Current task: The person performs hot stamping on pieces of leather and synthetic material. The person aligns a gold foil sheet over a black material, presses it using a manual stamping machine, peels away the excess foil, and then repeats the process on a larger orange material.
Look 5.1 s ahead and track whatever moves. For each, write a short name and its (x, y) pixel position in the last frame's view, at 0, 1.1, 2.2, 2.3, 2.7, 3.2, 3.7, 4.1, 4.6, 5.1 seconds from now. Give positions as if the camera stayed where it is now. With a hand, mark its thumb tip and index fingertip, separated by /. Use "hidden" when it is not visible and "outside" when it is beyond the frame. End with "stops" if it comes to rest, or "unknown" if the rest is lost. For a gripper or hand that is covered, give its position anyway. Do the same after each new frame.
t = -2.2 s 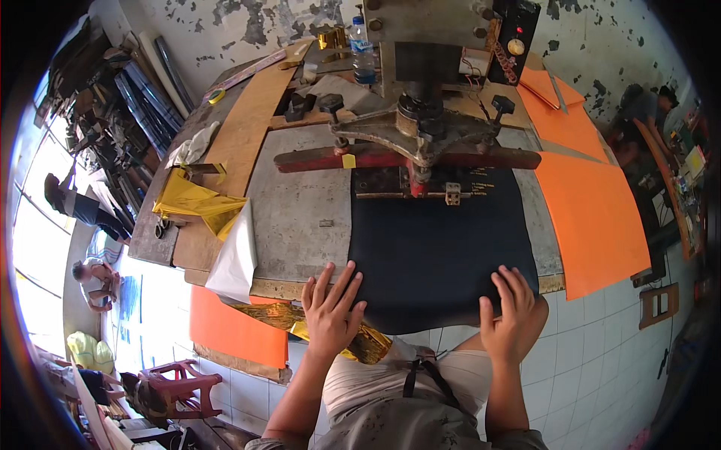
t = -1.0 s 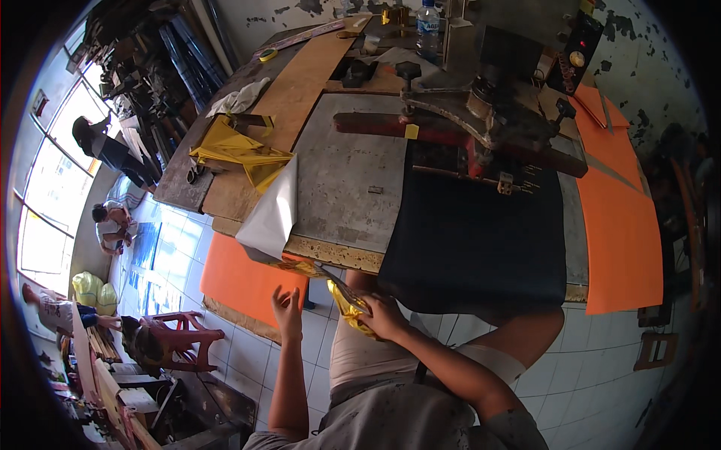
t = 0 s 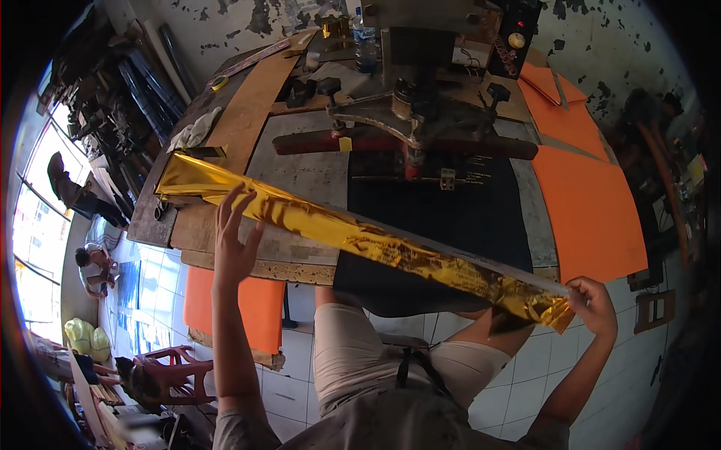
gold foil strip: (360, 238) (380, 184) (400, 184) (400, 184) (400, 184) (400, 184) (393, 239) (363, 262) (326, 290) (316, 294)
left hand: (263, 224)/(255, 196) (276, 189)/(271, 166) (251, 236)/(246, 211) (258, 251)/(253, 226) (353, 306)/(345, 279) unknown
right hand: (565, 298)/(568, 292) (544, 177)/(557, 183) (550, 200)/(557, 196) (545, 209)/(551, 205) (525, 224)/(530, 210) (517, 222)/(514, 207) (431, 343)/(430, 315) (406, 385)/(399, 361) (389, 412)/(377, 393) (387, 422)/(374, 405)

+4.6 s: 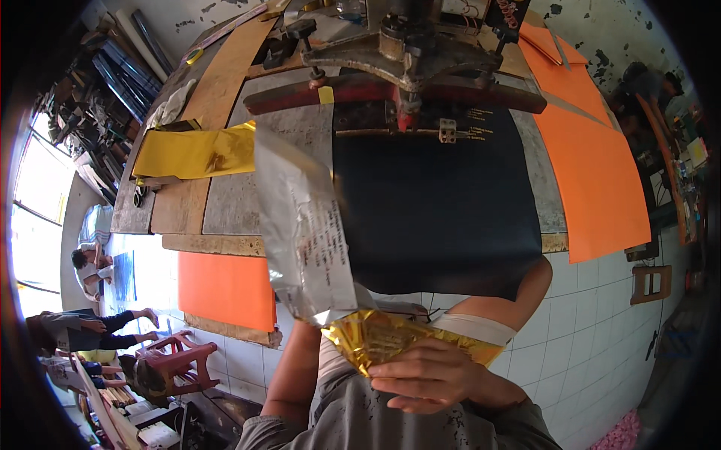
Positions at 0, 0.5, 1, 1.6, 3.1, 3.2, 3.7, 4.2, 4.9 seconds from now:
black leather sheet: (434, 193) (434, 193) (434, 193) (434, 193) (434, 193) (434, 193) (434, 193) (433, 185) (425, 178)
gold foil strip: (315, 264) (305, 269) (304, 265) (304, 266) (202, 326) (201, 335) (236, 318) (226, 286) (226, 286)
left hand: (342, 276)/(319, 245) (351, 278)/(311, 234) (349, 274)/(315, 237) (349, 273)/(344, 248) (204, 311)/(203, 302) (223, 312)/(225, 308) (314, 357)/(315, 364) (325, 263)/(325, 252) (389, 277)/(377, 235)
right hand: (392, 400)/(378, 382) (390, 410)/(375, 393) (469, 358)/(462, 330) (533, 249)/(535, 226) (535, 265)/(547, 230) (534, 265)/(546, 230) (546, 256)/(548, 225) (510, 188)/(518, 159) (479, 249)/(497, 203)

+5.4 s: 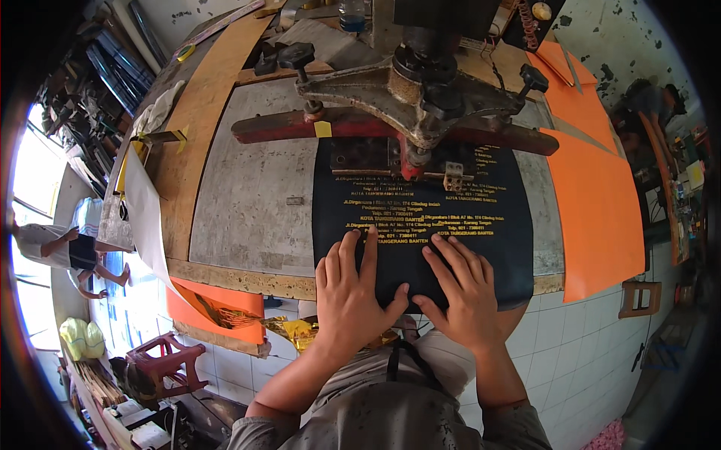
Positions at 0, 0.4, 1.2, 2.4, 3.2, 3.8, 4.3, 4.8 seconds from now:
left hand: (400, 286)/(377, 232) (404, 286)/(401, 240) (404, 293)/(354, 235) (398, 295)/(352, 238) (404, 299)/(345, 243) stops
right hand: (415, 297)/(430, 252) (417, 298)/(430, 253) (418, 288)/(423, 246) (362, 271)/(366, 227) (446, 269)/(457, 230) (450, 276)/(459, 242) (414, 288)/(423, 245) (422, 285)/(430, 249)

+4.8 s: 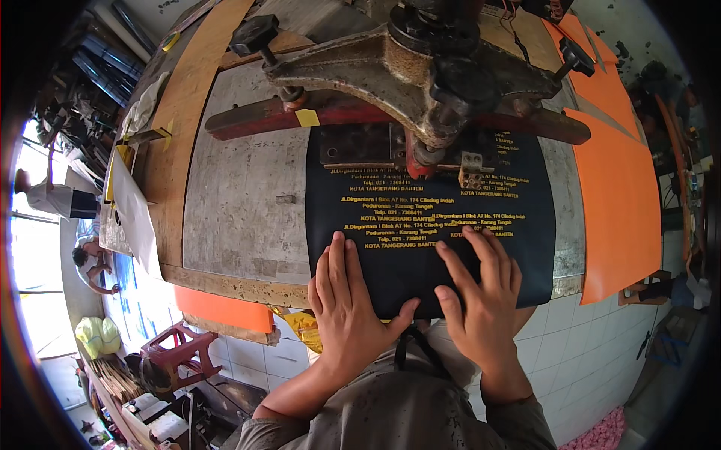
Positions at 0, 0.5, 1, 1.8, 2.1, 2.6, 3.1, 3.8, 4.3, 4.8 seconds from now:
left hand: (411, 300)/(347, 245) (406, 296)/(347, 241) (409, 291)/(368, 236) (346, 272)/(318, 234) (315, 273)/(299, 228) (312, 272)/(310, 246) (315, 277)/(310, 248) (386, 305)/(378, 271) (386, 304)/(385, 270) (385, 308)/(395, 281)
right hand: (433, 291)/(443, 249) (400, 288)/(407, 242) (412, 269)/(425, 229) (514, 275)/(539, 247) (515, 283)/(536, 257) (431, 309)/(436, 281) (424, 306)/(429, 277) (424, 306)/(431, 279) (425, 308)/(433, 276) (427, 310)/(430, 271)

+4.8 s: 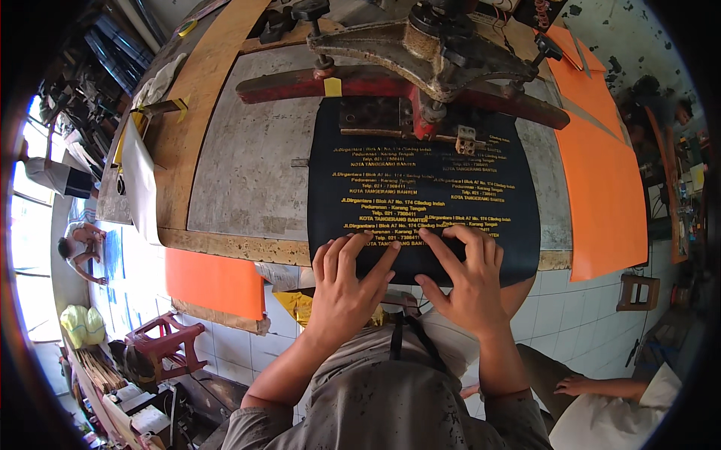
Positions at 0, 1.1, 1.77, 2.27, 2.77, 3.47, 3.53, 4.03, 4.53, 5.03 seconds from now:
left hand: (385, 275)/(396, 245) (382, 283)/(393, 252) (403, 275)/(395, 233) (401, 269)/(394, 228) (403, 265)/(394, 226) (398, 270)/(390, 229) stops
right hand: (425, 277)/(428, 235) (430, 282)/(443, 253) (483, 238)/(483, 199) (521, 175)/(486, 151) (555, 175)/(544, 159) outside outside outside outside (559, 2)/(563, 1)

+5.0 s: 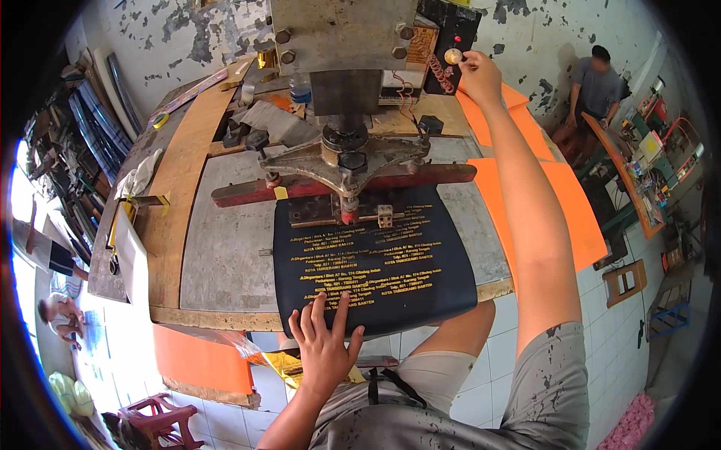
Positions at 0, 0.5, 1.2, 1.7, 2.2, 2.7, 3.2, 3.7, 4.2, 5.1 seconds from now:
black leather sheet: (370, 256) (370, 256) (370, 256) (370, 256) (367, 260) (368, 259) (367, 260) (348, 259) (336, 261) (327, 258)
left hand: (358, 330)/(344, 298) (359, 329)/(348, 292) (342, 330)/(320, 296) (343, 330)/(313, 293) (292, 309)/(274, 285) (279, 292)/(270, 277) (272, 226)/(271, 216) (256, 207)/(252, 199) (244, 197)/(240, 193) (232, 209)/(230, 202)
right hand: (458, 60)/(462, 58) (379, 312)/(378, 283) (383, 319)/(376, 290) (399, 313)/(399, 282) (449, 276)/(466, 248) (455, 252)/(467, 236) (435, 193)/(436, 187) (423, 192)/(423, 178) (406, 182)/(407, 163) (403, 186)/(401, 161)

